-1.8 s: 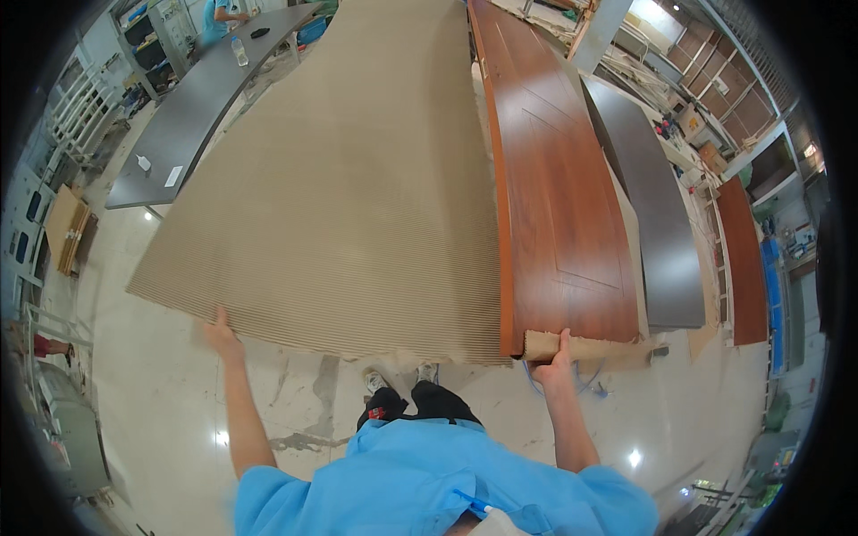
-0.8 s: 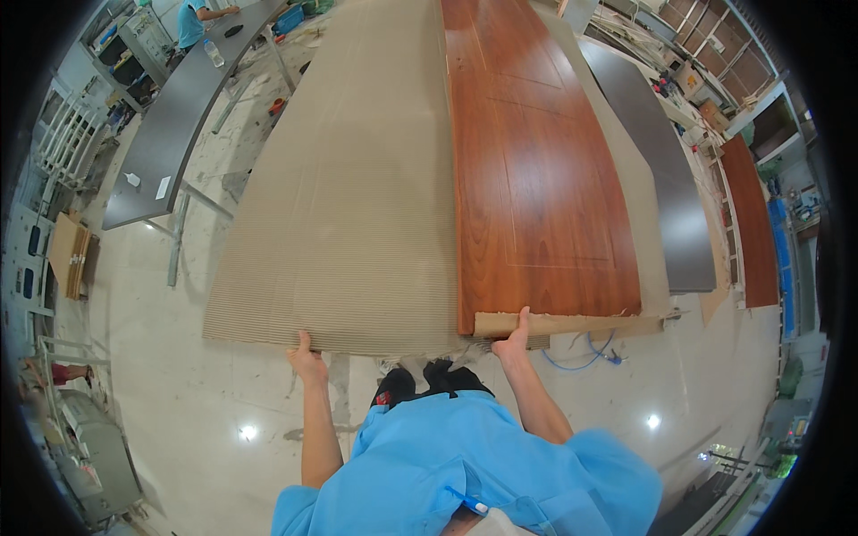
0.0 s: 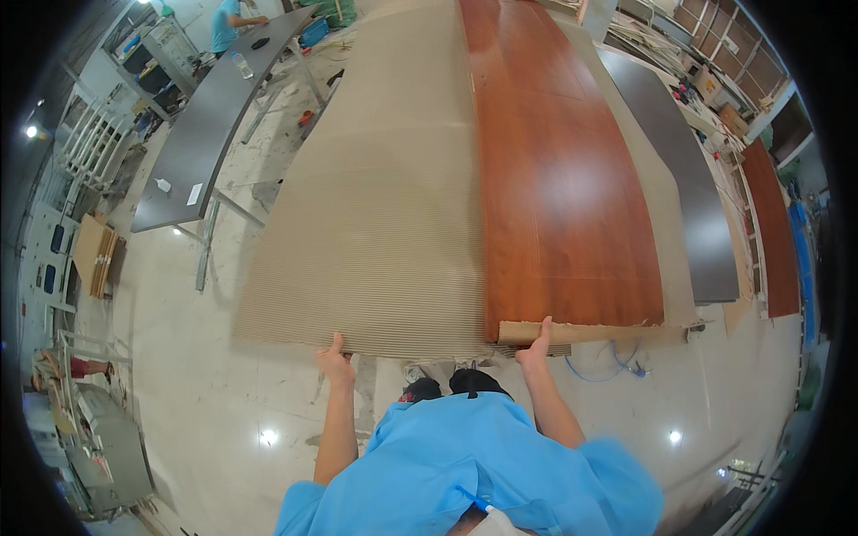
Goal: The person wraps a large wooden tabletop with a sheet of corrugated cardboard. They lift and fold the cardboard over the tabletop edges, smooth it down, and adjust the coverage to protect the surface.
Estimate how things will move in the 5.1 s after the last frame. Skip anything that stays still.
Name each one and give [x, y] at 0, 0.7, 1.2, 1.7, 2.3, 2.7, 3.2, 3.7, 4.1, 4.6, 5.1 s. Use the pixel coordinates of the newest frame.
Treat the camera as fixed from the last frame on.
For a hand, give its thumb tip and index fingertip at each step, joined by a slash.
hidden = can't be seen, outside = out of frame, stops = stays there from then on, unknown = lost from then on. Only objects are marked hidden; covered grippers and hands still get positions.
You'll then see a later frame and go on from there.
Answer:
large corrugated cardboard sheet: [402, 188] [425, 174] [401, 163] [584, 177] [593, 204] [592, 196] [594, 193] [420, 174] [391, 227] [401, 247] [407, 215]
reddish-brown wooden tabletop: [559, 154] [571, 165] [561, 169] [631, 207] [620, 204] [618, 192] [636, 271] [576, 185] [563, 186] [548, 192] [543, 165]
left hand: [337, 333]/[337, 329] [340, 324]/[332, 313] [411, 330]/[410, 321] [571, 331]/[587, 296] [569, 339]/[577, 320] [566, 342]/[573, 323] [570, 349]/[583, 321] [395, 348]/[396, 348] [354, 346]/[353, 344] [346, 344]/[345, 343] [358, 342]/[358, 345]
right hand: [552, 317]/[535, 322] [550, 317]/[536, 319] [545, 315]/[533, 317] [521, 313]/[507, 313] [483, 343]/[464, 342] [484, 353]/[465, 352] [501, 336]/[486, 330] [533, 316]/[517, 318] [546, 314]/[530, 318] [553, 321]/[539, 326] [557, 321]/[542, 326]

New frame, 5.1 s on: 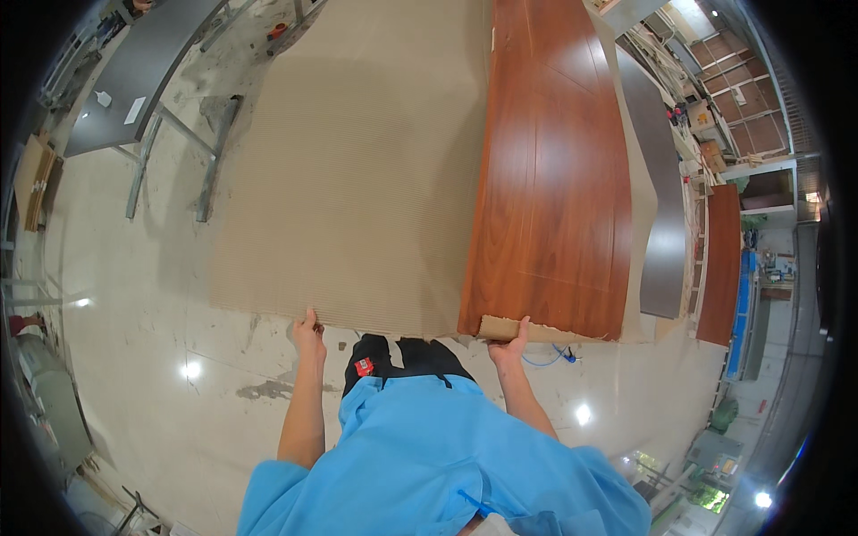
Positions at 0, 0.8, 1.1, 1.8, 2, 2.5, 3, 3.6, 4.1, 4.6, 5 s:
large corrugated cardboard sheet: [389, 167] [372, 216] [372, 222] [371, 222] [370, 218] [379, 168] [372, 175] [374, 152] [354, 203] [346, 220] [350, 149]
reddish-brown wooden tabletop: [554, 154] [553, 194] [554, 193] [552, 197] [552, 196] [552, 160] [554, 161] [550, 133] [549, 180] [546, 193] [544, 151]
left hand: [310, 308]/[310, 310] [294, 312]/[294, 318] [287, 315]/[286, 320] [287, 320]/[287, 320] [289, 320]/[290, 324] [292, 321]/[293, 325] [270, 316]/[270, 324] [270, 314]/[273, 323] [273, 317]/[273, 324] [275, 316]/[276, 322] [279, 325]/[278, 327]
right hand: [529, 317]/[511, 316] [531, 313]/[514, 315] [531, 313]/[515, 316] [532, 314]/[514, 315] [531, 313]/[512, 315] [528, 313]/[512, 312] [530, 313]/[513, 314] [534, 313]/[515, 314] [525, 312]/[506, 312] [521, 309]/[502, 311] [518, 308]/[500, 300]

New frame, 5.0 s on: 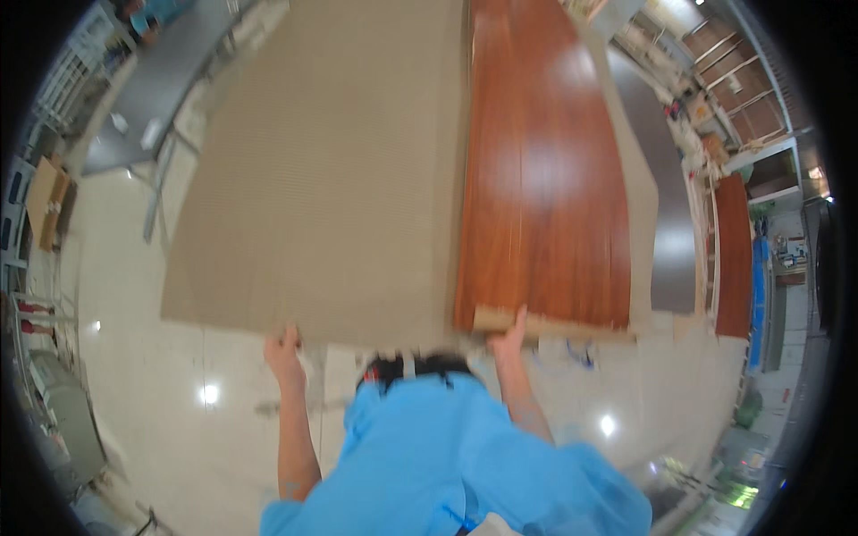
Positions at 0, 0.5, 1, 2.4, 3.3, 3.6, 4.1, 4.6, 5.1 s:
large corrugated cardboard sheet: [355, 161] [355, 130] [605, 245] [602, 245] [608, 234] [625, 230] [650, 240] [654, 261] [636, 227]
reddish-brown wooden tabletop: [540, 154] [545, 130] hidden [615, 178] stops
left hand: [292, 325]/[292, 327] [323, 335]/[323, 337] [568, 359]/[568, 352] [549, 342]/[547, 334] [607, 279]/[612, 249] [602, 278]/[608, 248] [635, 272]/[639, 259] [696, 283]/[697, 251] [638, 301]/[629, 302]
right hand: [525, 305]/[508, 300] [523, 304]/[506, 306] [509, 311]/[492, 300] [503, 354]/[497, 349] [613, 345]/[607, 341] [638, 356]/[635, 352] [656, 357]/[657, 353] [630, 377]/[633, 373] [622, 321]/[616, 313]

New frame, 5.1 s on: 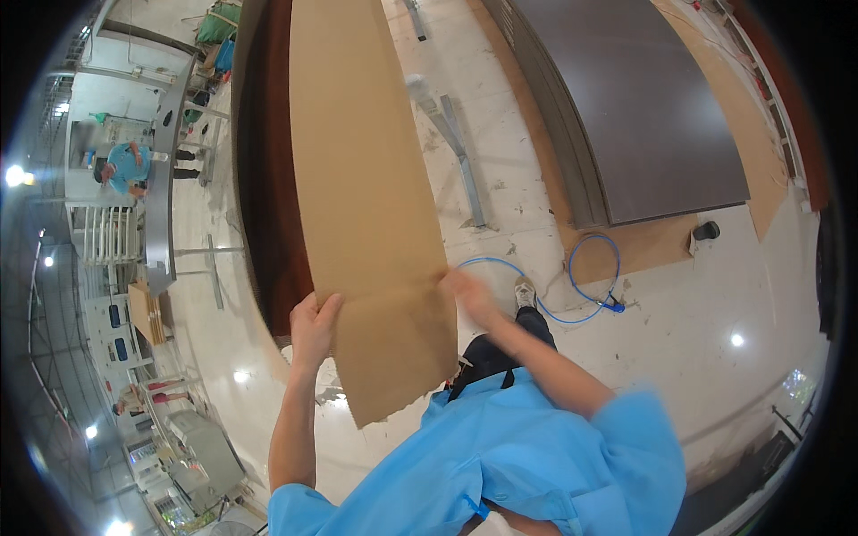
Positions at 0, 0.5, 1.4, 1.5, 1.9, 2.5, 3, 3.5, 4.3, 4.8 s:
large corrugated cardboard sheet: [369, 174] [353, 184] [328, 81] [327, 77] [315, 58] [319, 32] [322, 5] outside [324, 13] [329, 77]
left hand: [336, 298]/[341, 298] [325, 306]/[331, 304] [409, 165]/[368, 149] [408, 163]/[367, 148] [395, 141]/[366, 131] [378, 39]/[362, 39] outside outside outside [403, 65]/[385, 55]
right hand: [456, 294]/[451, 283] [451, 224]/[443, 236] [369, 85]/[392, 73] [369, 82]/[392, 71] [363, 61]/[389, 47] [364, 11]/outside outside outside outside [381, 14]/[390, 23]

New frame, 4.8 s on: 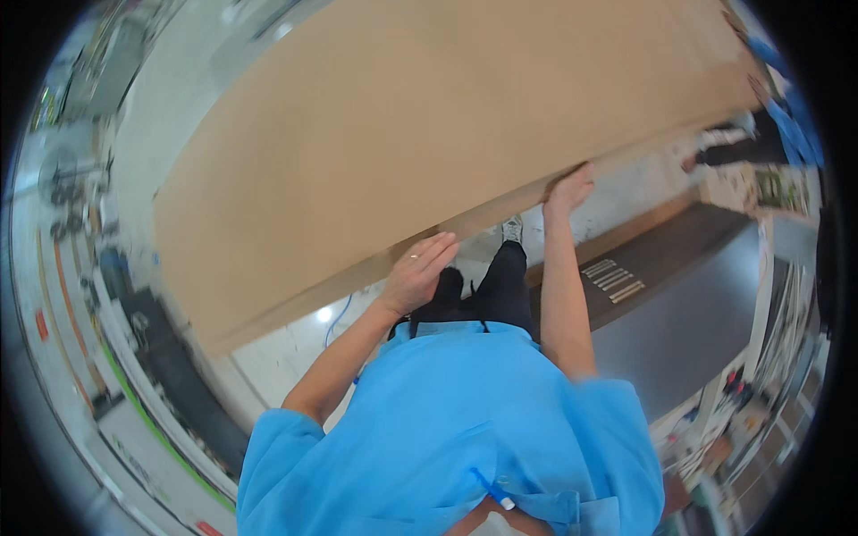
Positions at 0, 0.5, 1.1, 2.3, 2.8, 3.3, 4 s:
large corrugated cardboard sheet: [436, 114] [462, 112] [384, 136] [246, 213] [271, 191] [240, 173] [275, 117]
left hand: [433, 263]/[447, 238] [305, 291]/[293, 261] [321, 289]/[308, 255] [214, 306]/[199, 299] [198, 309]/[190, 293] [163, 277]/[163, 282] [188, 55]/[191, 57]
right hand: [589, 165]/[581, 168] [539, 186]/[549, 193] [416, 214]/[464, 231] [380, 227]/[415, 225] [283, 257]/[304, 249] [232, 202]/[248, 208] [237, 148]/[245, 169]

